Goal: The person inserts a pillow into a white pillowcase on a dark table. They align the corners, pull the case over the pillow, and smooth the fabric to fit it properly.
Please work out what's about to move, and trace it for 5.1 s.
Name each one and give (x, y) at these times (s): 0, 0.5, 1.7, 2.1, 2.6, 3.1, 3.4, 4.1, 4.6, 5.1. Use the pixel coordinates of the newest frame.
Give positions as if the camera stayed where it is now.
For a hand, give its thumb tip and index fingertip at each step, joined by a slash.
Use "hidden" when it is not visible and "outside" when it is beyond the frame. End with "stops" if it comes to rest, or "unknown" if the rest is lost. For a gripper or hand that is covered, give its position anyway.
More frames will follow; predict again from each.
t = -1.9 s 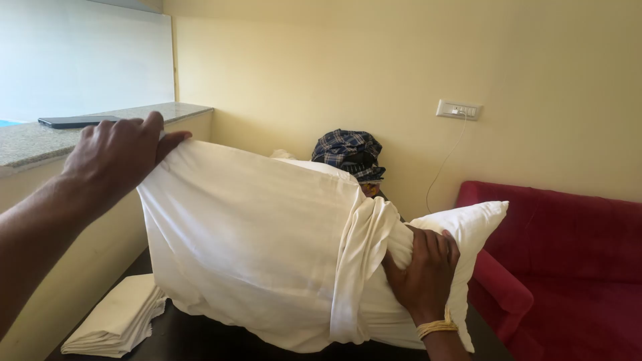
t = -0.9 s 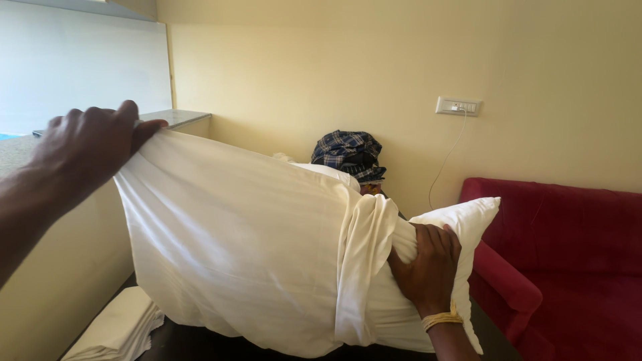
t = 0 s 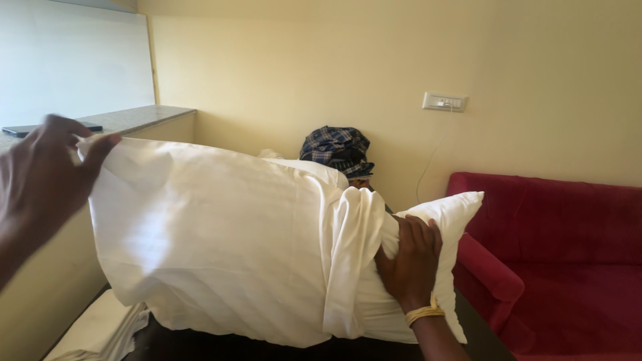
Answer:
white striped pillow: (381, 281) (385, 255) (366, 239) (370, 236) (369, 234) (370, 235) (371, 234) (376, 235) stops
white pillowcase: (233, 241) (261, 242) (267, 242) (271, 243) (269, 242) (268, 242) (267, 243) stops
left hand: (114, 139)/(75, 142) (189, 259)/(167, 262) (236, 291)/(201, 239) (183, 308)/(199, 262) (179, 287)/(181, 265) (166, 287)/(164, 270) (159, 288)/(154, 268) (151, 284)/(140, 261) (141, 284)/(133, 263) (139, 282)/(126, 263)
right hand: (374, 240)/(397, 219) (377, 247)/(400, 215) (361, 259)/(370, 233) (361, 297)/(364, 248) (375, 290)/(368, 241) (388, 280)/(372, 243) (387, 281)/(372, 244) (392, 277)/(379, 244) (394, 279)/(381, 243) (397, 281)/(383, 242)

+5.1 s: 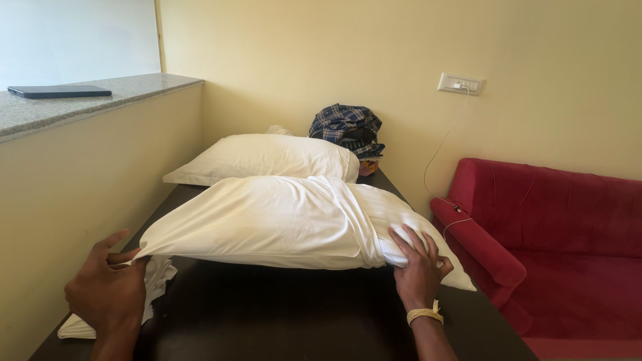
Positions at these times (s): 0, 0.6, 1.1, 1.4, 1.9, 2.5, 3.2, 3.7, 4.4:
white striped pillow: (388, 222) (391, 226) (392, 225) (392, 226) (393, 226) (393, 233) (404, 220) (437, 229) (432, 241)
white pillowcase: (269, 223) (269, 226) (267, 225) (266, 225) (264, 226) (275, 241) (279, 222) (286, 234) (280, 239)
left hand: (139, 259)/(125, 238) (126, 261)/(111, 241) (120, 262)/(105, 244) (117, 261)/(101, 246) (105, 270)/(90, 251) (188, 288)/(182, 226) (188, 237)/(184, 230) (151, 184)/(147, 184) (162, 181)/(152, 179)
right hand: (402, 269)/(391, 230) (409, 271)/(396, 232) (409, 272)/(396, 233) (409, 271)/(396, 233) (411, 268)/(401, 230) (400, 269)/(447, 238) (417, 241)/(428, 227) (454, 219)/(467, 197) (436, 196)/(446, 188)

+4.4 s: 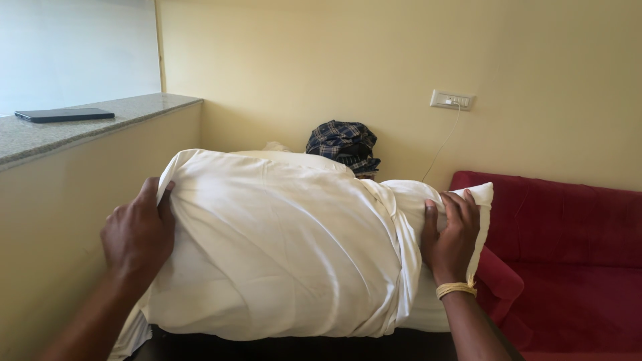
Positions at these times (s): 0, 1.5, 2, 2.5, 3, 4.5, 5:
white striped pillow: (426, 246) (425, 259) (425, 261) (422, 259) (408, 254) (403, 232) (398, 230)
white pillowcase: (281, 246) (264, 240) (260, 240) (256, 238) (271, 240) (279, 233) (274, 230)
left hand: (169, 192)/(160, 190) (146, 166)/(143, 157) (145, 160)/(142, 149) (151, 172)/(141, 161) (243, 265)/(221, 223) (203, 287)/(216, 235) (174, 270)/(176, 252)
right hand: (430, 202)/(440, 195) (427, 204)/(441, 204) (428, 205)/(442, 207) (428, 204)/(441, 205) (400, 213)/(418, 195) (373, 285)/(384, 238) (378, 280)/(387, 235)

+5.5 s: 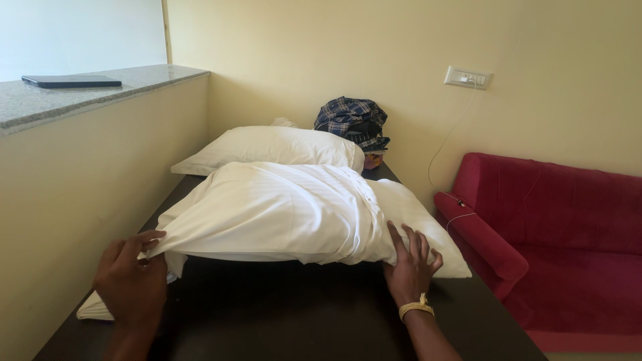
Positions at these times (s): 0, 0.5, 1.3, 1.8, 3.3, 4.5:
white pillowcase: (276, 214) (276, 216) (273, 218) (270, 218) (258, 222) (241, 229)
left hand: (154, 252)/(158, 234) (162, 260)/(162, 225) (144, 261)/(164, 232) (133, 262)/(153, 231) (101, 267)/(113, 231) (77, 278)/(89, 247)
right hand: (384, 262)/(390, 224) (379, 264)/(391, 224) (382, 268)/(390, 226) (384, 266)/(391, 226) (391, 268)/(392, 228) (397, 264)/(401, 229)

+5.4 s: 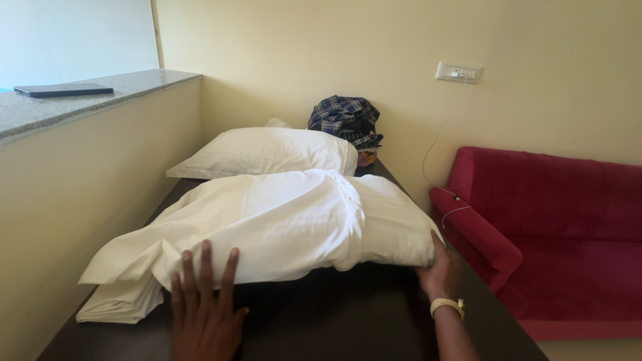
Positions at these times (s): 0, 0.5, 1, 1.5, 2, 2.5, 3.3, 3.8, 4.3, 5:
white striped pillow: (383, 221) (370, 216) (369, 211) (379, 212) (379, 213) (378, 215) (377, 213) (376, 214) (389, 214) (396, 215)
white pillowcase: (241, 228) (242, 207) (250, 205) (258, 208) (256, 210) (256, 212) (251, 211) (242, 213) (243, 213) (231, 193)
left hand: (252, 306)/(228, 243) (245, 259)/(213, 205) (208, 240)/(179, 197) (183, 227)/(189, 220) (176, 224)/(183, 216) (169, 226)/(177, 231) (155, 222)/(158, 229) (142, 222)/(144, 228) (151, 207)/(147, 214) (119, 126)/(111, 135)
right hand: (415, 262)/(432, 228) (383, 253)/(399, 208) (378, 252)/(377, 214) (391, 244)/(394, 214) (394, 245)/(396, 215) (387, 251)/(396, 216) (391, 245)/(399, 216) (397, 241)/(405, 217) (414, 225)/(425, 206) (430, 193)/(438, 179)

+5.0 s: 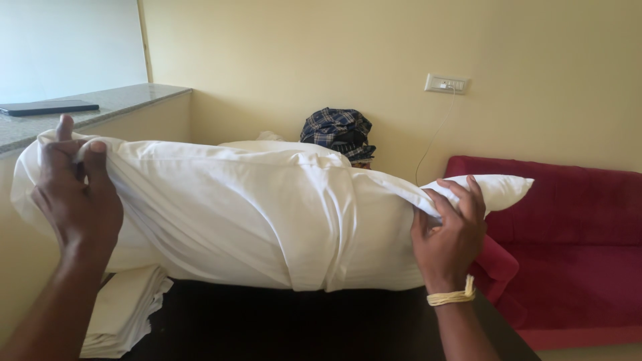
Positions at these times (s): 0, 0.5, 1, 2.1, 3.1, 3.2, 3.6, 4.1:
white striped pillow: (386, 231) (389, 243) (386, 249) (380, 233) (377, 229) (375, 229) (372, 238) (371, 233)
white pillowcase: (216, 211) (223, 224) (236, 233) (232, 221) (238, 225) (238, 225) stops
left hand: (96, 145)/(87, 154) (98, 133)/(92, 140) (157, 222)/(116, 192) (186, 252)/(118, 240) (266, 308)/(260, 275) (259, 298)/(259, 271) (251, 298)/(255, 262) (221, 279)/(216, 272)
right hand: (419, 207)/(427, 192) (422, 199)/(430, 186) (407, 210)/(427, 181) (361, 260)/(386, 230) (360, 230)/(357, 226) (358, 227)/(356, 221) (348, 222)/(348, 215) (354, 284)/(344, 240)

